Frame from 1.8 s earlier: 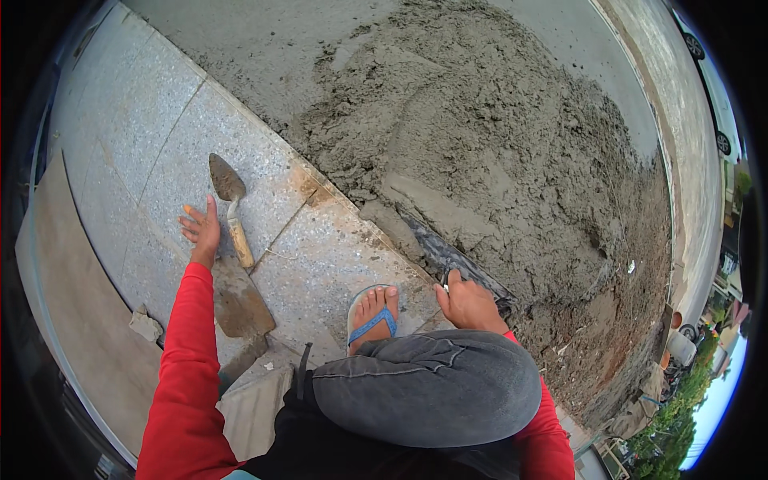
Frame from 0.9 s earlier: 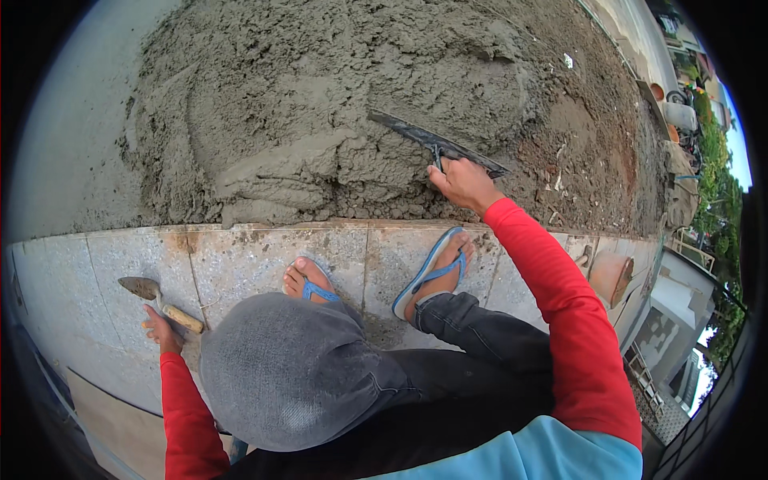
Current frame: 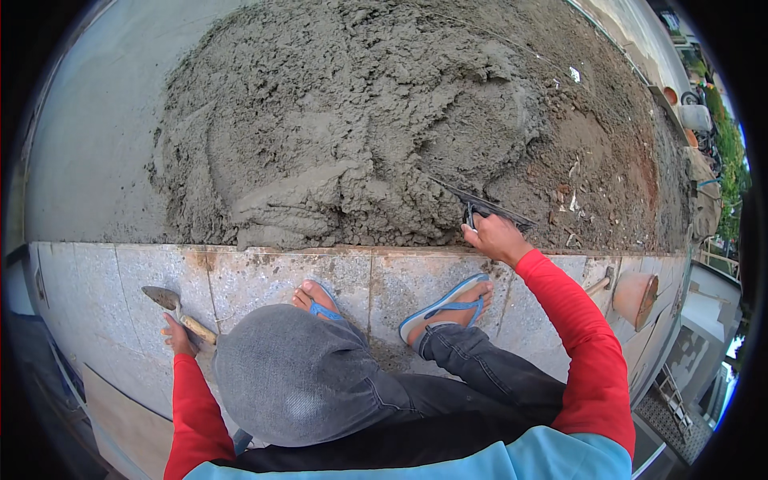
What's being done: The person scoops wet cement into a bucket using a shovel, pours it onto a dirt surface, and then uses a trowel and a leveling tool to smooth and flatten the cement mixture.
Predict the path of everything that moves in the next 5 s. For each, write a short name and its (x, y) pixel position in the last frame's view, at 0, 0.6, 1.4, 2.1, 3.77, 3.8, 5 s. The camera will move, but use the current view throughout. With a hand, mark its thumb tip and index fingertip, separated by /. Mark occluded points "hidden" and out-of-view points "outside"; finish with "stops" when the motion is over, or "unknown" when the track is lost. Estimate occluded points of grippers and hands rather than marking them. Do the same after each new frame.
rectangular steel finishing trowel: (478, 204) (457, 214) (425, 201) (395, 223) (331, 155) (332, 137) (311, 204)
right hand: (467, 224)/(482, 224) (463, 236)/(481, 233) (422, 220)/(440, 217) (398, 244)/(415, 238) (334, 185)/(358, 171) (344, 169)/(368, 156) (328, 195)/(327, 223)

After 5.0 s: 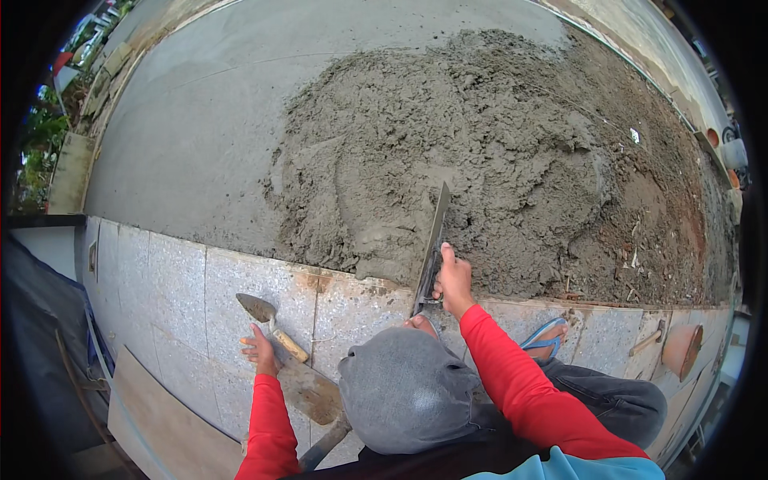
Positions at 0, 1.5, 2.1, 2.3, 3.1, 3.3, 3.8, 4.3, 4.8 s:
rectangular steel finishing trowel: (433, 246) (333, 212) (403, 150) (329, 185) (485, 113) (458, 130) (430, 118) (339, 176) (335, 130)
right hand: (450, 240)/(445, 265) (337, 244)/(349, 229) (379, 162)/(396, 161) (328, 202)/(346, 195) (489, 118)/(501, 123) (461, 114)/(467, 133) (415, 107)/(433, 118) (338, 158)/(350, 156) (330, 114)/(342, 114)

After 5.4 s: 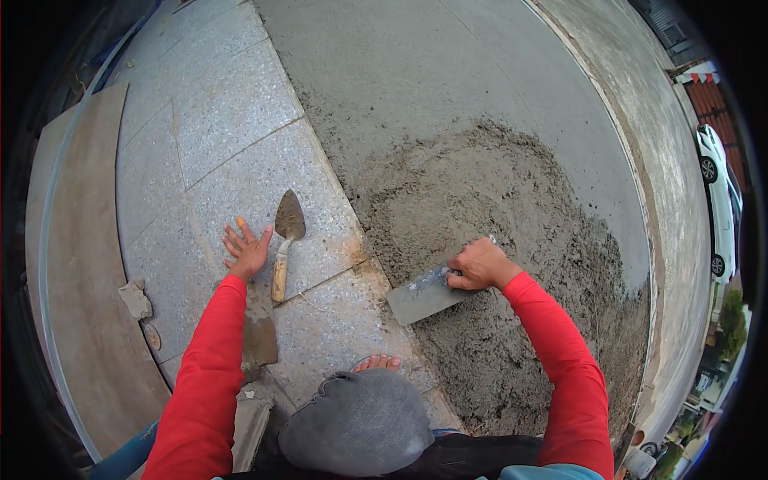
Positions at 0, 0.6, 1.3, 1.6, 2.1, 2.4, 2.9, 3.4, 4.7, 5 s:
rectangular steel finishing trowel: (442, 286) (393, 224) (433, 190) (403, 166) (411, 259) (407, 220) (458, 320) (390, 190) (489, 409) (504, 325)
right hand: (457, 268)/(470, 262) (413, 210)/(415, 233) (435, 201)/(452, 199) (415, 144)/(430, 149) (416, 233)/(429, 227) (418, 198)/(428, 198) (457, 287)/(469, 282) (400, 168)/(406, 169) (495, 398)/(506, 398) (502, 340)/(507, 344)

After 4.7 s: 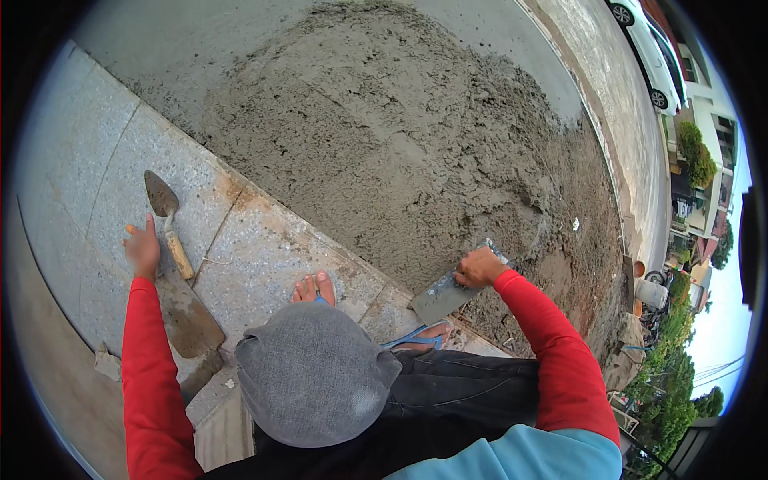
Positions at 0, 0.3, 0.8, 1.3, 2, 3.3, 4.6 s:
rectangular steel finishing trowel: (456, 286) (414, 189) (420, 194) (412, 174) (371, 95) (426, 103) (442, 102)
right hand: (456, 271)/(469, 267) (418, 206)/(430, 209) (422, 189)/(428, 197) (421, 158)/(415, 176) (371, 96)/(386, 101) (429, 81)/(431, 102) (453, 85)/(450, 95)

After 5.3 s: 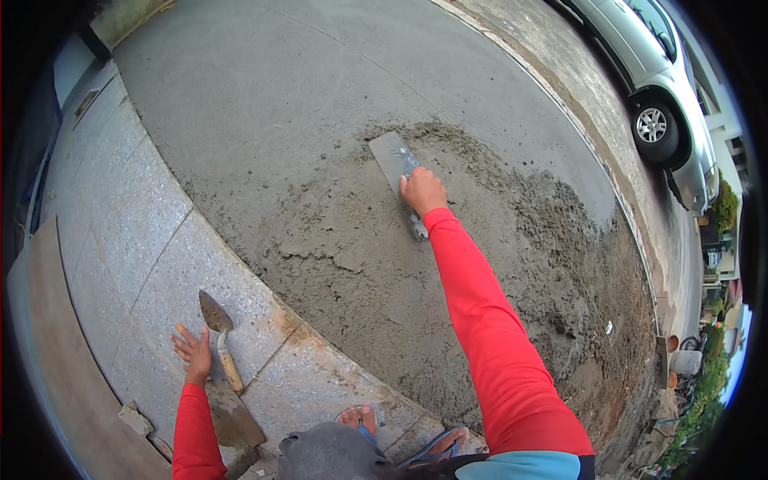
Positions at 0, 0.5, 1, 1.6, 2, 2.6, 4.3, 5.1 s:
rectangular steel finishing trowel: (404, 180) (521, 260) (349, 184) (322, 221) (418, 342) (287, 256) (453, 314) (512, 353)
right hand: (406, 179)/(419, 179) (527, 238)/(525, 248) (349, 173)/(366, 177) (329, 205)/(339, 202) (424, 331)/(437, 326) (291, 235)/(302, 230) (460, 310)/(460, 324) (507, 364)/(519, 362)

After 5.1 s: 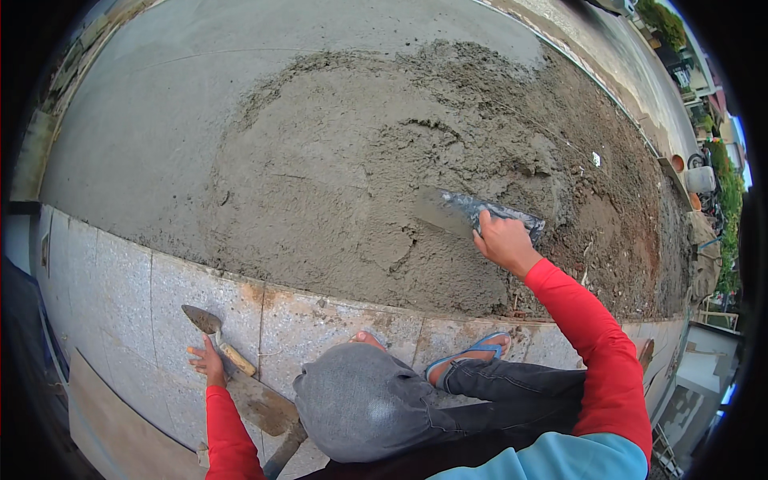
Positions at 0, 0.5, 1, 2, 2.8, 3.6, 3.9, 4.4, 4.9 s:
rectangular steel finishing trowel: (479, 216) (479, 238) (429, 275) (548, 228) (374, 219) (429, 157) (357, 108) (356, 116) (464, 107)
right hand: (479, 230)/(492, 223) (481, 249)/(490, 246) (432, 274)/(440, 269) (558, 233)/(570, 234) (380, 231)/(393, 219) (445, 136)/(436, 150) (368, 88)/(369, 103) (360, 124)/(376, 115) (466, 92)/(476, 106)

